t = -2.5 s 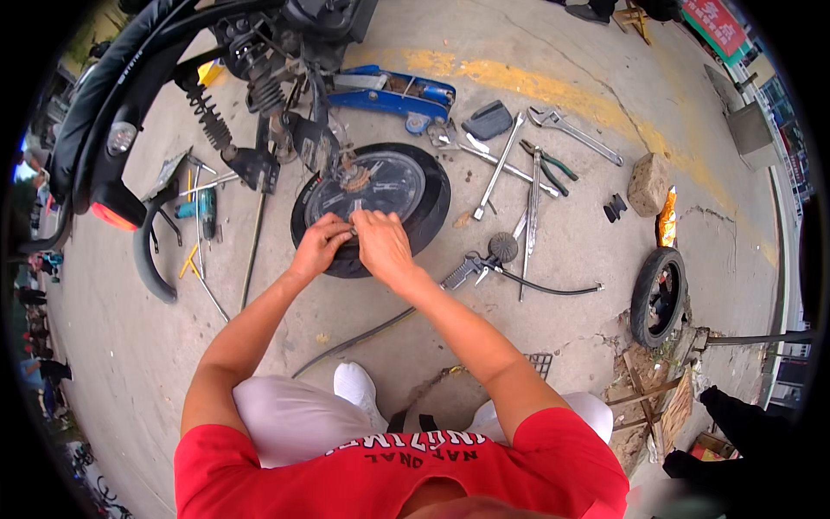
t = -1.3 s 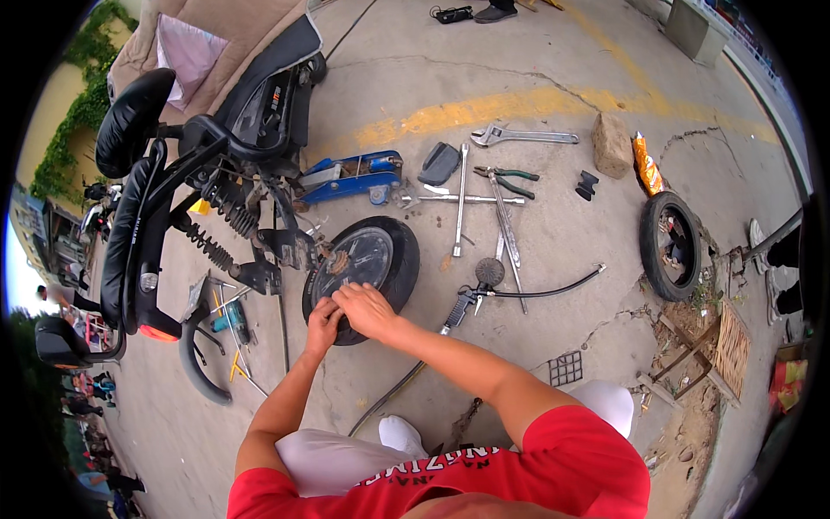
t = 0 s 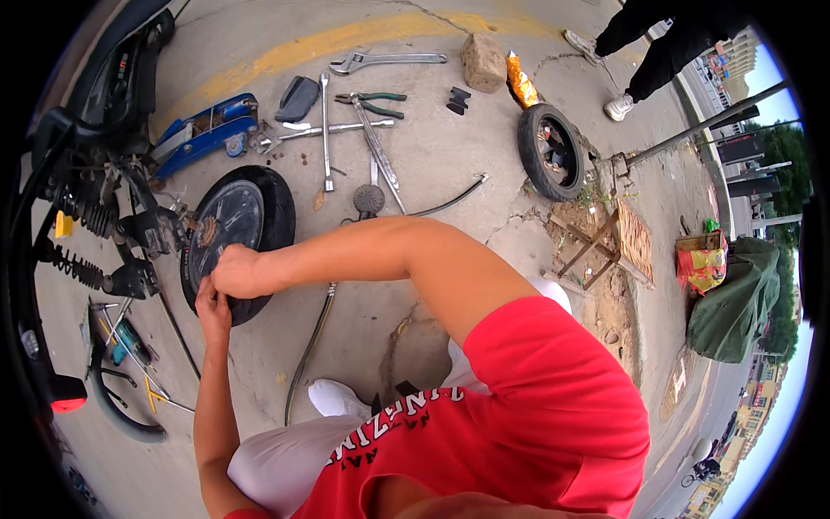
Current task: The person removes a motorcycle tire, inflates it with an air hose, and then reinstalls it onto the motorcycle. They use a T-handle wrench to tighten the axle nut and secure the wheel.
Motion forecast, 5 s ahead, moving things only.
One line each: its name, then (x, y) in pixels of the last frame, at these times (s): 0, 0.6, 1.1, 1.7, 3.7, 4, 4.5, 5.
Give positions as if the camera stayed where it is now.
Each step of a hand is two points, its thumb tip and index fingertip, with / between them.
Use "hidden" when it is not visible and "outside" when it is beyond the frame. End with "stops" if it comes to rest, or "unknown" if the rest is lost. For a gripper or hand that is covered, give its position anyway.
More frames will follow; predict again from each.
tire inflator with gauge and air hose: (363, 210) (363, 210) (363, 210) (363, 210) (314, 248) (320, 220) (314, 229) (316, 227)
left hand: (223, 283)/(223, 281) (233, 280)/(232, 276) (236, 273)/(234, 267) stops
right hand: (236, 287)/(236, 283) (241, 273)/(233, 271) (240, 266)/(243, 261) (228, 265)/(245, 270) (258, 225)/(266, 219) (251, 263)/(249, 258) (245, 258)/(245, 245) (250, 262)/(242, 250)

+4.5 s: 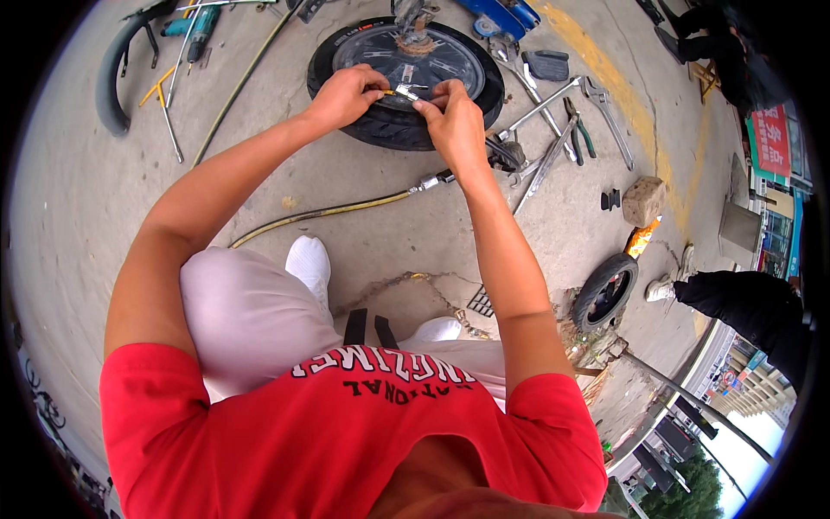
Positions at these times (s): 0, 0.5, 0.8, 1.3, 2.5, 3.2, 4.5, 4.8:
tire inflator with gauge and air hose: (497, 158) (497, 158) (496, 158) (490, 156) (465, 158) stops
right hand: (422, 101)/(430, 93) (418, 107)/(425, 93) (418, 107)/(424, 103) (413, 113)/(416, 98) (468, 161)/(442, 167) (464, 157)/(439, 160) (450, 155)/(434, 167) (432, 175)/(448, 192)

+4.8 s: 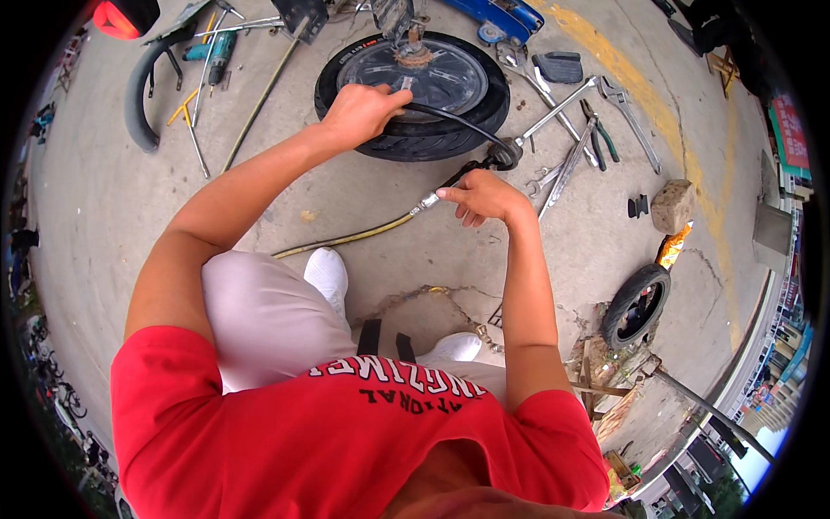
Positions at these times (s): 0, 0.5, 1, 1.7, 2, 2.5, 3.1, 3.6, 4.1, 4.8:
tire inflator with gauge and air hose: (482, 165) (465, 170) (461, 167) (478, 168) (484, 167) (467, 162) (445, 161) (448, 153) (473, 164) (472, 163)
right hand: (441, 186)/(460, 203) (412, 112)/(428, 105) (410, 111)/(423, 112) (426, 103)/(431, 80) (477, 224)/(475, 234) (459, 175)/(454, 175) (417, 160)/(416, 164) (418, 149)/(420, 158) (447, 160)/(442, 166) (448, 157)/(440, 166)

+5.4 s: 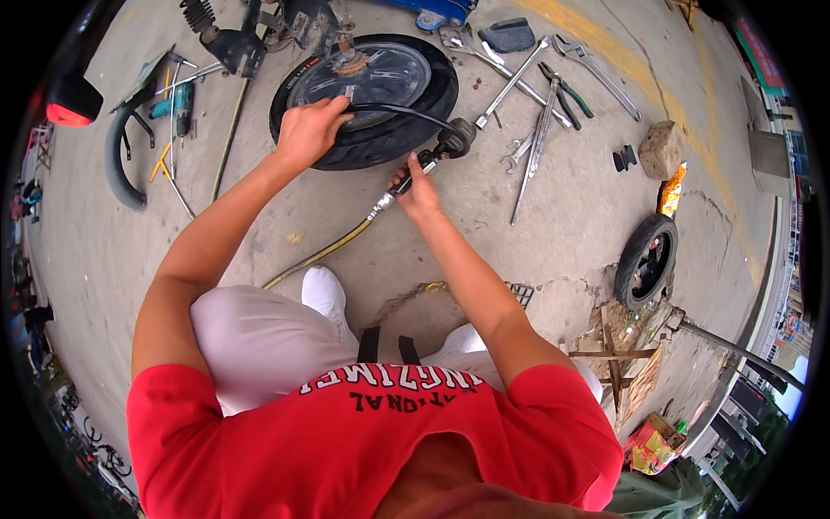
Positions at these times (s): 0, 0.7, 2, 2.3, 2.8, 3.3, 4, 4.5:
tire inflator with gauge and air hose: (433, 154) (427, 158) (411, 132) stops
left hand: (348, 115)/(339, 110) (331, 106)/(325, 100) (318, 95)/(302, 96) stops
right hand: (412, 153)/(406, 166) (414, 171)/(403, 163) (387, 135)/(387, 137) (386, 132)/(384, 135) (396, 139)/(391, 139) stops

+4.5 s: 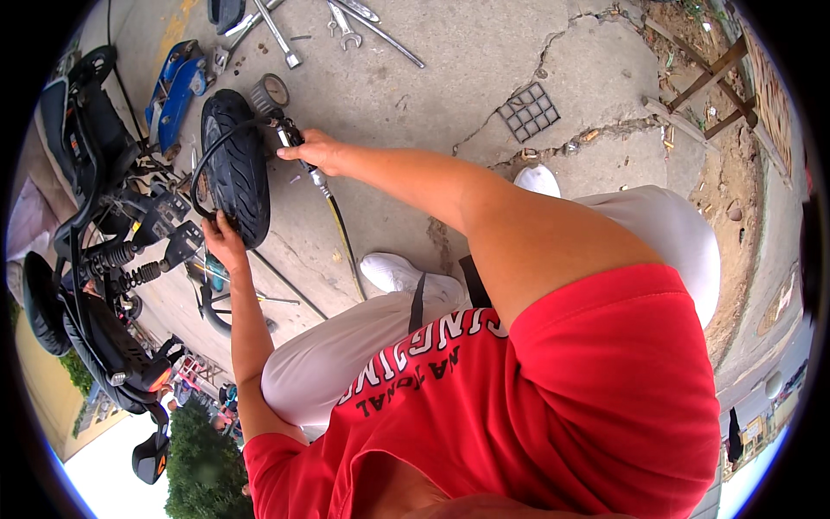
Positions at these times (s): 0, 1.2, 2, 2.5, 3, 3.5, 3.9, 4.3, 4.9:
tire inflator with gauge and air hose: (287, 128) (254, 141) (223, 210) (129, 338) (183, 261) (240, 292) (320, 411) hidden hidden
left hand: (219, 211)/(219, 217) (204, 214)/(194, 209) (168, 230)/(116, 247) (249, 191)/(239, 185) (258, 214)/(254, 210) (273, 303)/(268, 301) (329, 425)/(321, 426) (414, 386)/(407, 376) (411, 344)/(406, 332)
right hand: (277, 154)/(284, 153) (301, 133)/(308, 135) (307, 98)/(314, 114) (224, 147)/(235, 162) (230, 224)/(250, 220) (311, 199)/(323, 186) (484, 134)/(485, 130) (656, 200)/(655, 197) (704, 272)/(701, 265)

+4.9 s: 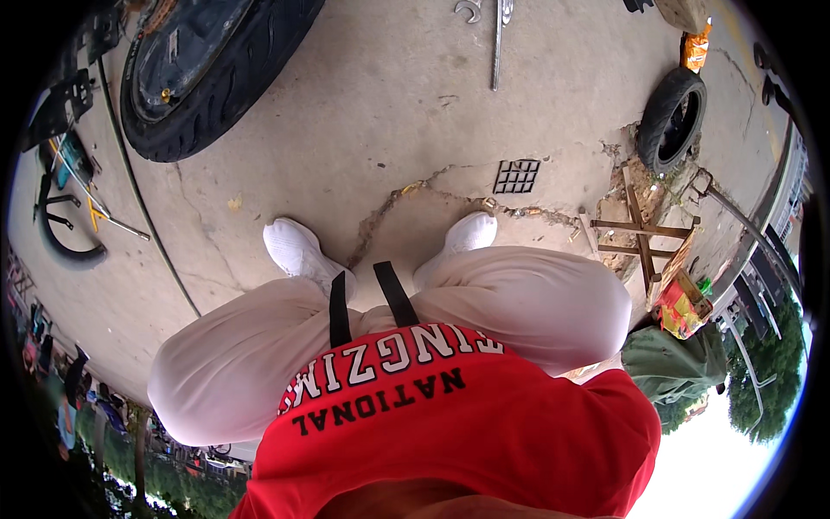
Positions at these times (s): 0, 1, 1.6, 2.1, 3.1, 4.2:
black motorcycle wheel with grey hub: (210, 62) (210, 62) (210, 62) (210, 62) (183, 39) (211, 21)
tire inflator with gauge and air hose: hidden (591, 230) (586, 206) (610, 237) stops
left hand: (269, 322)/(263, 306) (219, 264)/(222, 245) (245, 242)/(245, 237) (126, 128)/(152, 117) (187, 76)/(180, 76) (133, 104)/(164, 82)
right hand: (560, 333)/(558, 327) (591, 227)/(592, 215) (584, 193)/(583, 186) (459, 39)/(455, 12) outside outside

